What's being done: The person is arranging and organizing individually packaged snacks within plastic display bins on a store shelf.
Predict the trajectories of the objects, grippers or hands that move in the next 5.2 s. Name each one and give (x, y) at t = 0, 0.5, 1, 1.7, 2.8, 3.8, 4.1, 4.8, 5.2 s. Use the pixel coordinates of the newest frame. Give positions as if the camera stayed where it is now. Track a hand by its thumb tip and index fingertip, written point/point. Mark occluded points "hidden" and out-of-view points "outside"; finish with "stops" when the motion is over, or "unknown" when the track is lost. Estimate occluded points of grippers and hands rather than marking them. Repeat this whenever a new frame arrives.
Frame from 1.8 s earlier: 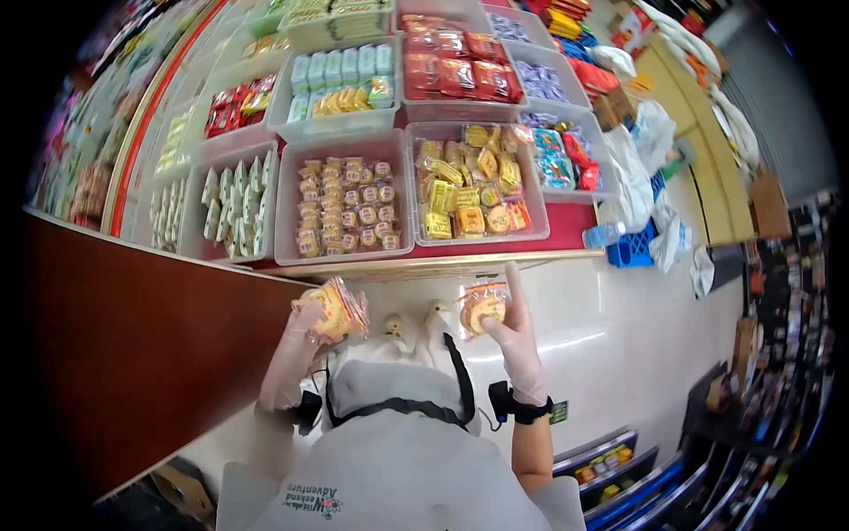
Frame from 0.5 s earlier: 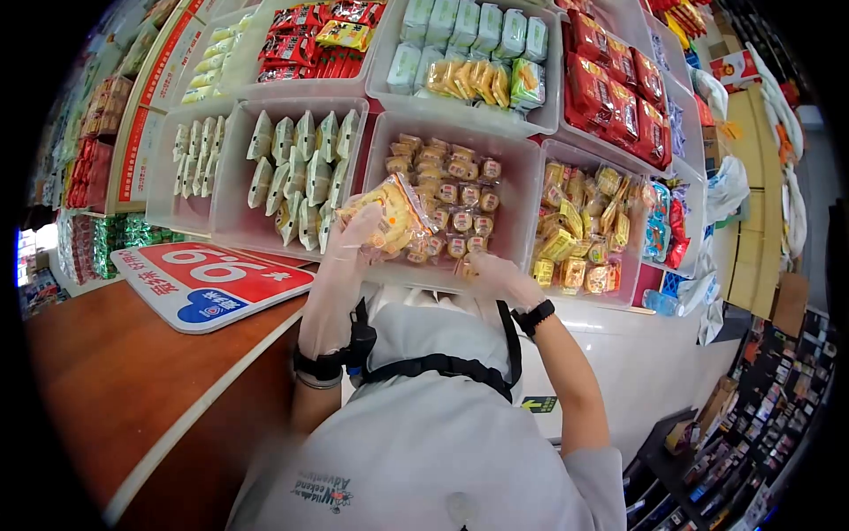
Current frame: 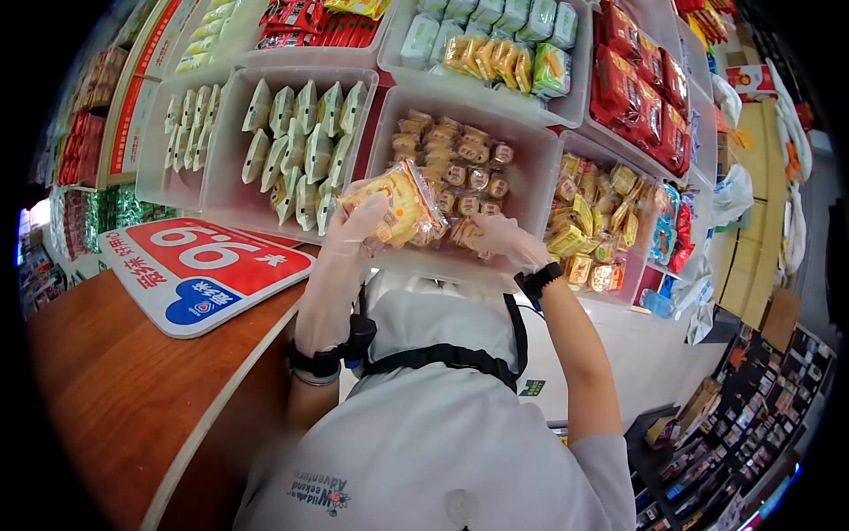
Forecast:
bunch of orange cracker packets: (395, 206) (399, 209) (406, 214) (413, 216) (424, 231) (601, 271) (600, 270) (598, 261) (595, 262)
round cracker packet: (467, 235) (451, 242) (450, 244) (459, 242) (611, 240) (654, 309) (650, 296) (623, 270) (621, 272)
left hand: (377, 192)/(386, 180) (382, 197)/(388, 183) (395, 203)/(400, 189) (408, 209)/(406, 192) (441, 241)/(440, 199) (609, 294)/(635, 268) (605, 292)/(637, 269) (602, 278)/(627, 264) (549, 240)/(547, 234)
right hand: (484, 237)/(476, 223) (464, 231)/(462, 224) (451, 243)/(458, 232) (459, 235)/(453, 223) (624, 241)/(623, 223) (663, 313)/(664, 304) (659, 299)/(660, 289) (624, 283)/(633, 274) (646, 284)/(649, 277)

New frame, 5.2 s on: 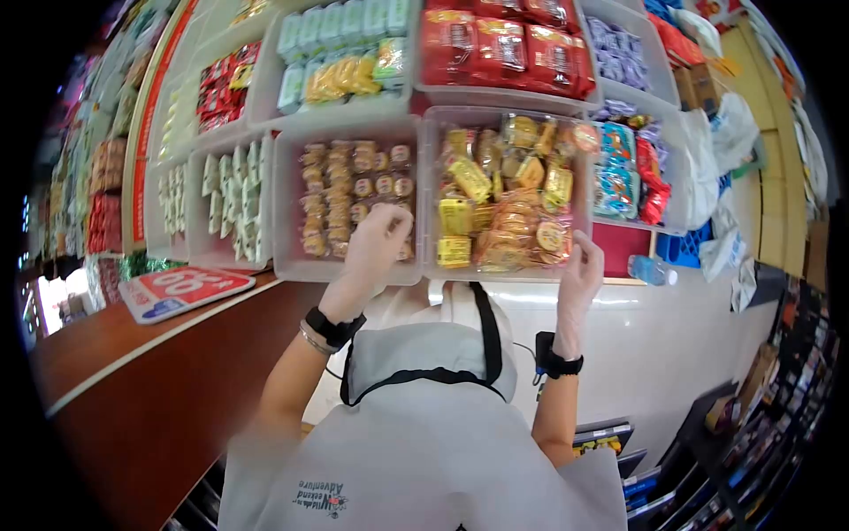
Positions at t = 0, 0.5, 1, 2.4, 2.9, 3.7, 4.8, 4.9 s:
left hand: (406, 220)/(405, 215) (389, 242)/(388, 229) (386, 247)/(390, 241) (312, 237)/(312, 229) (314, 237)/(315, 231) (314, 238)/(314, 232) (339, 199)/(344, 168) (342, 202)/(351, 172)
right hand: (575, 243)/(577, 232) (422, 230)/(416, 217) (432, 238)/(429, 227) (372, 173)/(381, 161) (371, 171)/(375, 164) (388, 220)/(396, 211) (370, 180)/(378, 174) (371, 182)/(381, 176)

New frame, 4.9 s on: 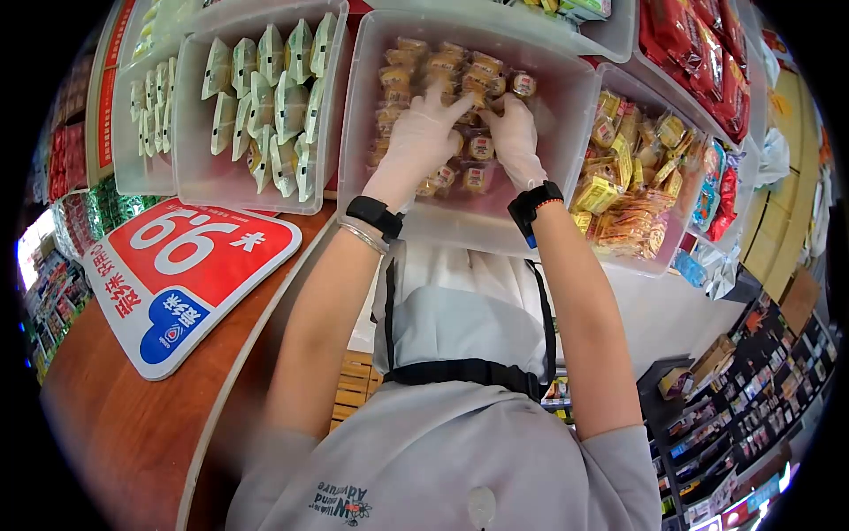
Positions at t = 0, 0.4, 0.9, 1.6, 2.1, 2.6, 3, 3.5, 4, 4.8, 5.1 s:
small wrapped round cake: (475, 178) (475, 178) (475, 178) (475, 178) (475, 178) (475, 178) (475, 178) (483, 179) (494, 180) (465, 123) (460, 118)
left hand: (451, 131)/(473, 95) (455, 131)/(454, 94) (436, 146)/(427, 116) (460, 93)/(473, 78) (448, 107)/(452, 95) (450, 115)/(450, 105) (450, 118)/(456, 104) (480, 172)/(489, 158) (493, 181)/(498, 167) (439, 145)/(447, 102) (436, 148)/(441, 106)
right hand: (485, 110)/(497, 106) (484, 140)/(492, 119) (485, 142)/(485, 127) (488, 122)/(501, 114) (479, 113)/(492, 106) (471, 109)/(485, 103) (488, 114)/(499, 105) (565, 195)/(565, 184) (563, 186)/(566, 174) (475, 125)/(483, 112) (469, 123)/(478, 112)

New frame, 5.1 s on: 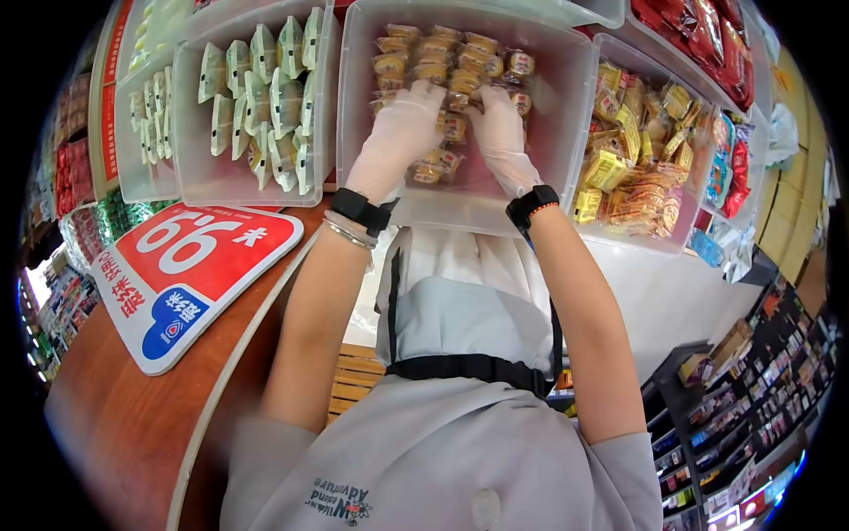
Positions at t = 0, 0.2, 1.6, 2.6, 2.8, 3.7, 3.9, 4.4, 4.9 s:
small wrapped round cake: (521, 64) (521, 64) (512, 69) (455, 105) stops
small wrapped round cake: (521, 102) (521, 102) (521, 102) (521, 102) (521, 102) (514, 101) (513, 100) (509, 100) (461, 124)
left hand: (435, 132)/(437, 90) (435, 134)/(436, 96) (437, 143)/(439, 107) (434, 146)/(433, 112) (436, 147)/(432, 113) (436, 143)/(432, 111) (434, 144)/(431, 112) (434, 149)/(434, 111) (443, 160)/(440, 110)
right hand: (468, 105)/(476, 94) (463, 105)/(469, 96) (511, 69)/(529, 70) (466, 110)/(463, 105) (464, 114)/(462, 109) (490, 93)/(501, 89) (503, 95)/(525, 93) (497, 100)/(520, 99) (468, 136)/(480, 126)

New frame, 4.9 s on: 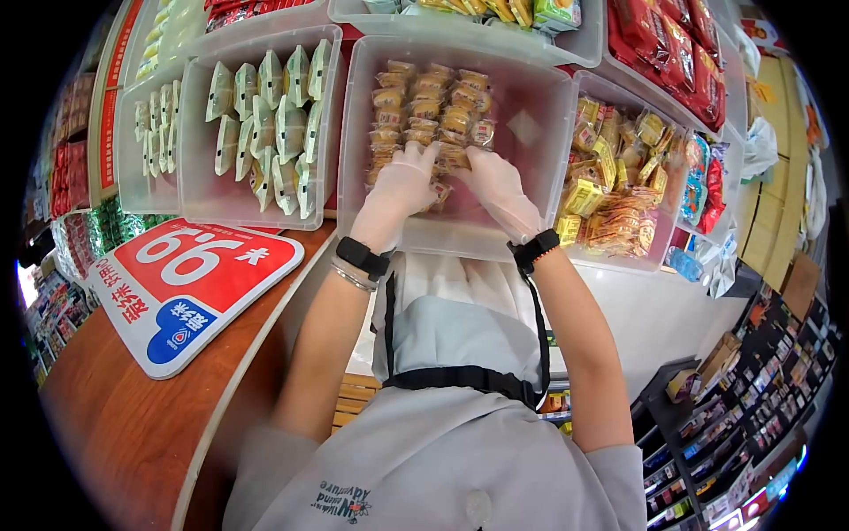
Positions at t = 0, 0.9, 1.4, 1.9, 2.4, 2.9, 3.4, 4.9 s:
small wrapped round cake: (483, 133) (483, 133) (483, 133) (483, 133) (483, 133) (483, 133) (483, 131) (445, 161)
left hand: (435, 190)/(433, 143) (433, 189)/(427, 151) (432, 193)/(422, 158) (428, 194)/(423, 148) (429, 196)/(424, 155) (432, 197)/(441, 158) stops
right hand: (458, 168)/(469, 159) (468, 162)/(469, 161) (462, 162)/(462, 163) (473, 163)/(472, 163) (462, 165)/(461, 166) (462, 162)/(465, 163) (481, 130)/(497, 129) (454, 167)/(453, 161)

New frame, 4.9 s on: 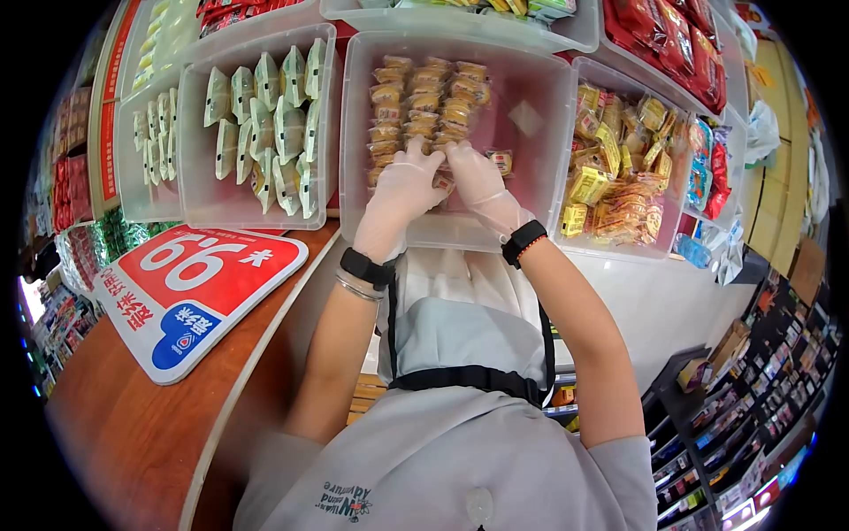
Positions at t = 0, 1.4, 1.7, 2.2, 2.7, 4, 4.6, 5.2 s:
small wrapped round cake: (500, 162) (500, 162) (500, 162) (500, 162) (509, 163) (445, 194) (392, 177) (412, 185)
left hand: (440, 191)/(439, 154) (445, 189)/(447, 172) (451, 187)/(452, 170) (453, 192)/(456, 183) (513, 182)/(519, 168) (448, 201)/(445, 164) (397, 184)/(379, 169) (401, 197)/(396, 170)
right hand: (456, 160)/(455, 154) (468, 176)/(460, 169) (545, 181)/(544, 169) (549, 217)/(554, 202) (547, 218)/(552, 205) (481, 191)/(489, 189) (451, 195)/(447, 197) (439, 178)/(436, 158)

